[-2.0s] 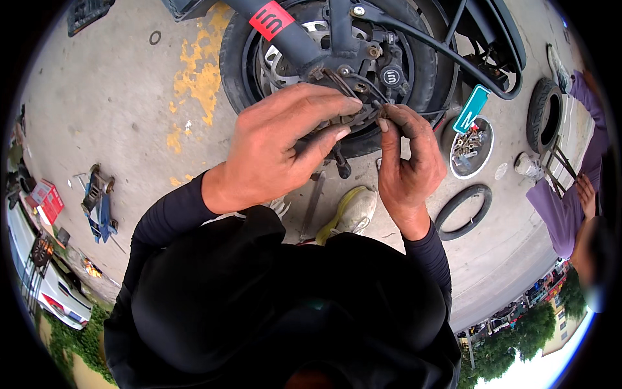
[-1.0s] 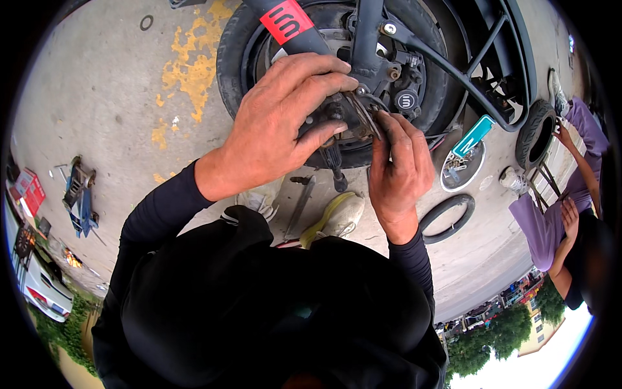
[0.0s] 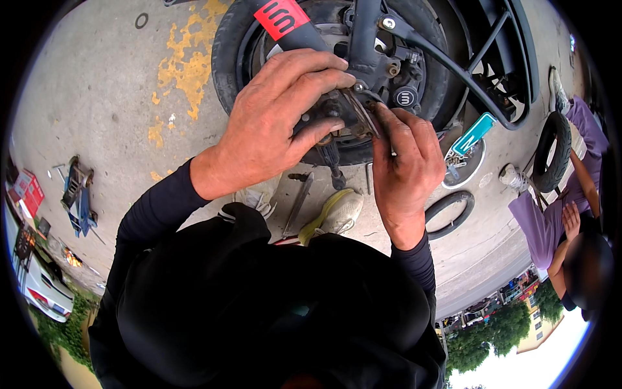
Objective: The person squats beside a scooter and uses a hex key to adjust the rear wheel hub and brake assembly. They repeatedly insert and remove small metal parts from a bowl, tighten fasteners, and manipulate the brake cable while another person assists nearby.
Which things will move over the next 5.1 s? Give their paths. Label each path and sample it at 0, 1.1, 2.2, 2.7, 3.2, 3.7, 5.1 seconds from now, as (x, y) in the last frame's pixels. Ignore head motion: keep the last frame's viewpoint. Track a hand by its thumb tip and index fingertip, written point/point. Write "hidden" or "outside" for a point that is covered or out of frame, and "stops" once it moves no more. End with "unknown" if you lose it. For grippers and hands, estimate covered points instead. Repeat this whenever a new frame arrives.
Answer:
L-shaped hex key: (368, 178) (368, 178) (369, 160) (406, 208) (448, 192) (438, 165) (388, 139)
dark metal guard bracket: (361, 112) (359, 110) (362, 106) (350, 99) (354, 106) (354, 106) hidden
left hand: (331, 123)/(347, 80) (326, 121)/(346, 81) (369, 76)/(373, 60) (368, 82)/(357, 70) (369, 89)/(366, 73) (368, 90)/(365, 73) (363, 139)/(374, 108)
right hand: (375, 122)/(382, 106) (379, 126)/(379, 105) (365, 167)/(366, 167) (402, 196)/(408, 182) (432, 157)/(434, 136) (411, 134)/(416, 122) (369, 122)/(368, 109)

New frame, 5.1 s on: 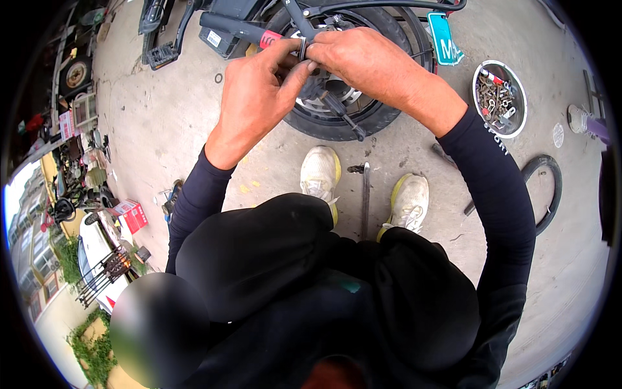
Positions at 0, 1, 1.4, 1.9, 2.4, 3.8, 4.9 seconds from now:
L-shaped hex key: (302, 49) (288, 72) (289, 65) (284, 63) (284, 63) (278, 62) (303, 55)
left hand: (309, 64)/(304, 47) (276, 72)/(291, 54) (278, 70)/(291, 53) (279, 51)/(282, 85) (274, 63)/(284, 38) (259, 62)/(269, 43) (295, 42)/(300, 77)
right hand: (326, 63)/(318, 55) (303, 77)/(306, 65) (300, 74)/(304, 65) (298, 77)/(301, 64) (304, 77)/(306, 66) (308, 75)/(308, 64) (364, 47)/(372, 43)

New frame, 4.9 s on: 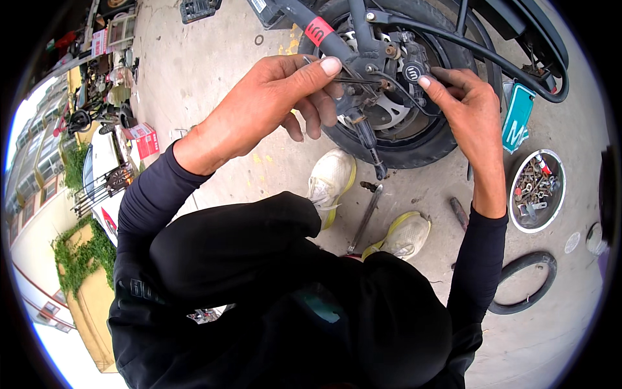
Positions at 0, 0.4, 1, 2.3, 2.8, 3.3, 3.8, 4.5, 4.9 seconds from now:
L-shaped hex key: (342, 80) (338, 80) (334, 85) (347, 89) (334, 87) (327, 87) (328, 83) (334, 90) (340, 79)
left hand: (337, 59)/(333, 96) (352, 62)/(339, 94) (353, 61)/(346, 94) (309, 103)/(336, 79) (328, 88)/(321, 75) (316, 86)/(305, 110) (318, 73)/(305, 106) (327, 90)/(318, 95) (322, 67)/(302, 115)
right hand: (425, 78)/(436, 72) (431, 83)/(438, 67) (432, 82)/(440, 69) (421, 80)/(430, 76) (415, 80)/(427, 79) (413, 82)/(426, 82) (415, 88)/(427, 89) (416, 86)/(429, 88) (419, 77)/(428, 78)

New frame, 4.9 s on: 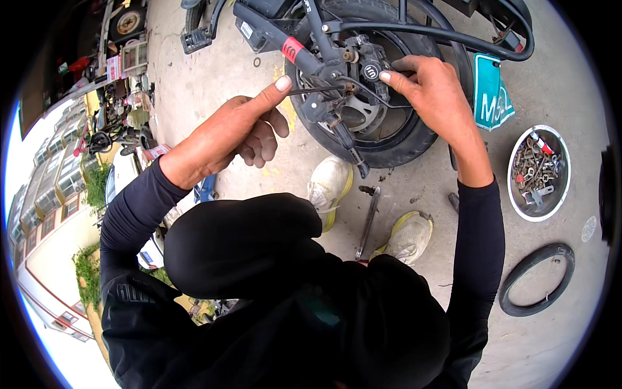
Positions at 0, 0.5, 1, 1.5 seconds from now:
L-shaped hex key: (306, 90) (318, 82) stops
left hand: (286, 83)/(279, 127) (299, 86)/(293, 75) (309, 88)/(307, 112) (305, 89)/(318, 77)
right hand: (385, 75)/(399, 74) (386, 68)/(400, 63) (389, 70)/(402, 66) (385, 74)/(406, 56)

